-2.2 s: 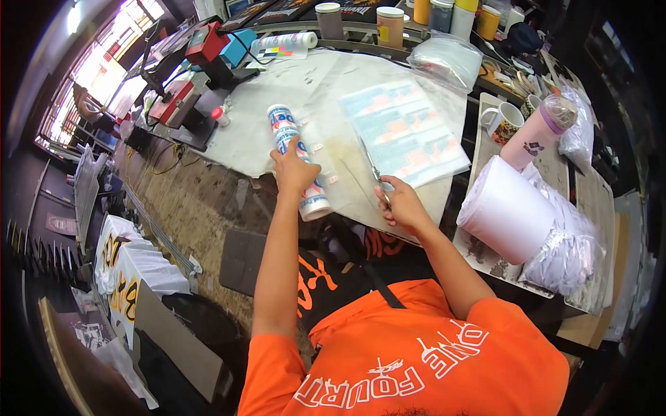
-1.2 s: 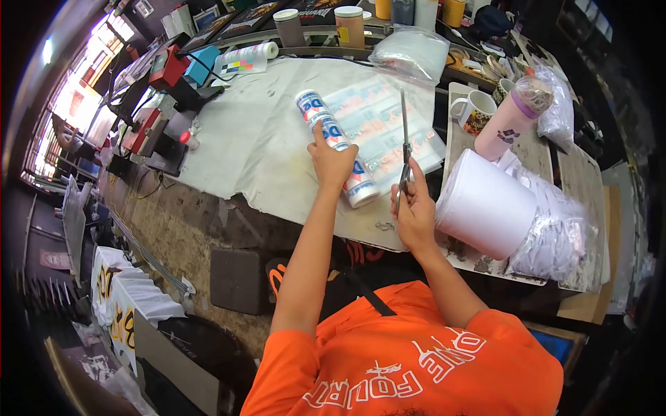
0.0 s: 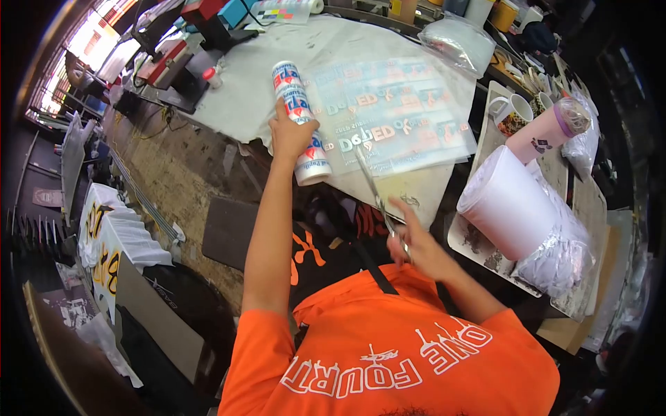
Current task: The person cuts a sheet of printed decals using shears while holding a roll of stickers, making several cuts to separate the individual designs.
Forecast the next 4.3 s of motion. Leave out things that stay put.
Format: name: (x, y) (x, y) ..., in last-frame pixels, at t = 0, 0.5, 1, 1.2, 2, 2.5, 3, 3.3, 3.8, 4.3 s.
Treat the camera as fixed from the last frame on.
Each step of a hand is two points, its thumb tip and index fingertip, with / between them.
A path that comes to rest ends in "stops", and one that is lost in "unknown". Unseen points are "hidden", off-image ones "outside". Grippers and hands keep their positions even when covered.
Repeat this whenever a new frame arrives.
large metal shears: (380, 205) (359, 203) (354, 195) (355, 194) (351, 188) (347, 176) (340, 160) (337, 152) (331, 135) (324, 115)
right hand: (388, 237)/(392, 200) (366, 229)/(364, 213) (360, 225)/(359, 201) (359, 223)/(359, 200) (353, 215)/(356, 192) (348, 199)/(349, 178) (339, 178)/(343, 161) (336, 171)/(340, 157) (328, 146)/(333, 135) (321, 122)/(327, 115)

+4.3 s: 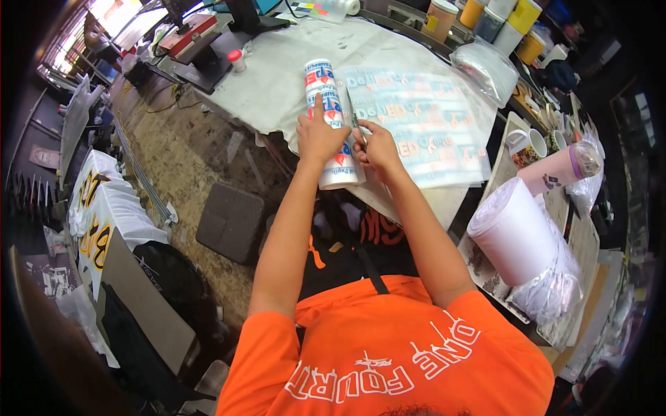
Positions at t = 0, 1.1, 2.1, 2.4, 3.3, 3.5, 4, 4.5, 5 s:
roll of printed decal film: (331, 124) (343, 119) (343, 116) (370, 100) (430, 118) (387, 116) (328, 119) (326, 126) (329, 125)
large metal shears: (354, 120) (441, 159) (443, 166) (444, 163) (469, 170) (465, 169) (404, 208) (388, 224) (386, 205)
left hand: (346, 128)/(314, 93) (359, 124)/(327, 84) (358, 112)/(321, 82) (383, 103)/(354, 62) (441, 122)/(422, 83) (358, 118)/(338, 86) (341, 128)/(317, 93) (339, 132)/(313, 97) (345, 133)/(329, 95)
right hand: (351, 126)/(355, 120) (435, 185)/(443, 164) (431, 196)/(442, 169) (433, 194)/(444, 168) (449, 197)/(465, 175) (445, 197)/(462, 176) (409, 241)/(416, 204) (391, 258)/(387, 238) (390, 232)/(386, 216)

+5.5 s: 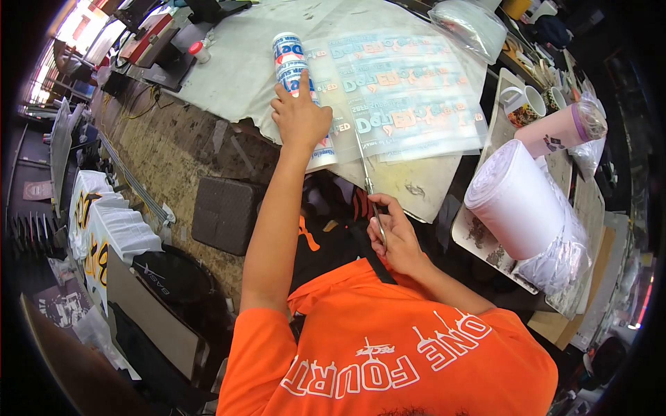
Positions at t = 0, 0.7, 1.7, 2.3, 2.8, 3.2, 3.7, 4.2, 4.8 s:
roll of printed decal film: (303, 102) (303, 101) hidden (303, 101) (302, 100) (301, 100) (301, 99) (301, 98) (333, 107)
large metal shears: (368, 182) (365, 172) (357, 146) (350, 124) (346, 108) (342, 95) (331, 62) (409, 97) (433, 129)
right hand: (371, 217)/(368, 199) (367, 200)/(370, 185) (356, 168)/(362, 158) (346, 138)/(355, 132) (344, 119)/(351, 114) (338, 104)/(346, 101) (337, 68)/(336, 65) (403, 126)/(409, 113) (424, 162)/(432, 144)

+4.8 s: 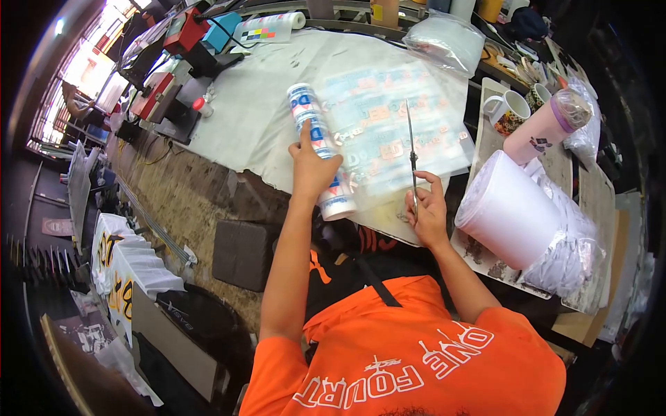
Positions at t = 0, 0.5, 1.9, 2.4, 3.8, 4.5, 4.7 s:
roll of printed decal film: (321, 152) (355, 152) (345, 123) (283, 148) (280, 155) stops
large metal shears: (413, 158) (430, 157) (439, 158) (377, 220) (360, 216) stops
left hand: (335, 158)/(303, 120) (367, 149)/(334, 131) (325, 131)/(287, 108) (291, 155)/(264, 123) (307, 170)/(265, 134) stops
right hand: (407, 190)/(414, 172) (418, 188)/(428, 170) (423, 190)/(436, 171) (385, 254)/(384, 220) (364, 245)/(366, 220) stops

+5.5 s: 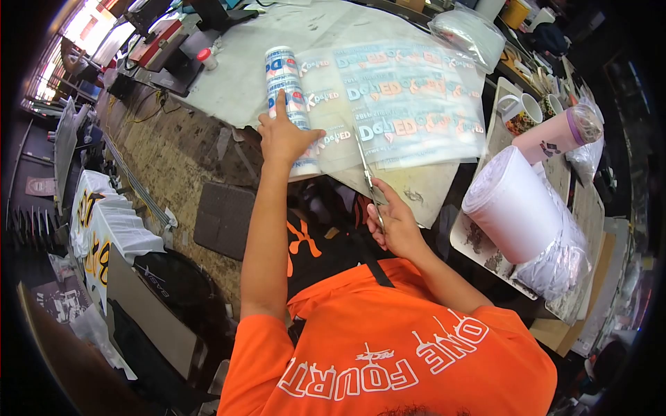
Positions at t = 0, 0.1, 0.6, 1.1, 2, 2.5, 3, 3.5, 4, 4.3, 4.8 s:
roll of printed decal film: (290, 112) (290, 112) (291, 112) (291, 112) (292, 112) (291, 111) (298, 106) (326, 102) (273, 85) (340, 37) (361, 94)
large metal shears: (368, 175) (367, 170) (362, 157) (356, 141) (348, 112) (335, 71) (378, 75) (412, 75) (441, 78) (466, 72) (484, 92)
right hand: (367, 205)/(370, 181) (366, 200)/(368, 176) (361, 179)/(364, 158) (354, 159)/(358, 143) (342, 125)/(350, 114) (328, 74)/(329, 75) (377, 91)/(378, 78) (402, 100)/(412, 82) (426, 98)/(441, 83) (444, 90)/(459, 74) (472, 87)/(480, 76)

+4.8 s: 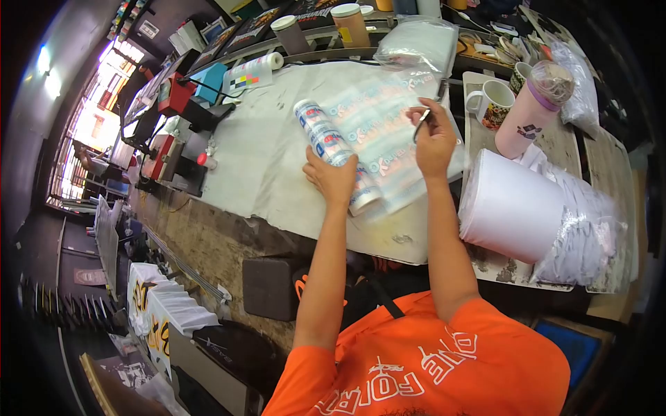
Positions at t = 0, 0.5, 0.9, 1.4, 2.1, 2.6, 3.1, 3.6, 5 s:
roll of printed decal film: (336, 156) (294, 182) (302, 192) stops
large metal shears: (430, 112) (400, 98) (353, 123) (294, 138) (307, 144) (306, 145) (308, 144) (311, 143) (309, 137)
left hand: (354, 159)/(307, 147) (311, 185)/(273, 169) (317, 196)/(277, 185) (295, 285)/(275, 272) (327, 373)/(340, 378) (333, 375)/(339, 377) (335, 381)/(355, 380) (338, 383)/(341, 380) (339, 375)/(343, 379)
right hand: (416, 114)/(419, 99) (387, 125)/(385, 111) (365, 155)/(354, 145) (300, 174)/(297, 160) (312, 176)/(308, 163) (309, 177)/(307, 163) (309, 174)/(310, 161) (310, 172)/(310, 161) (309, 164)/(309, 154)

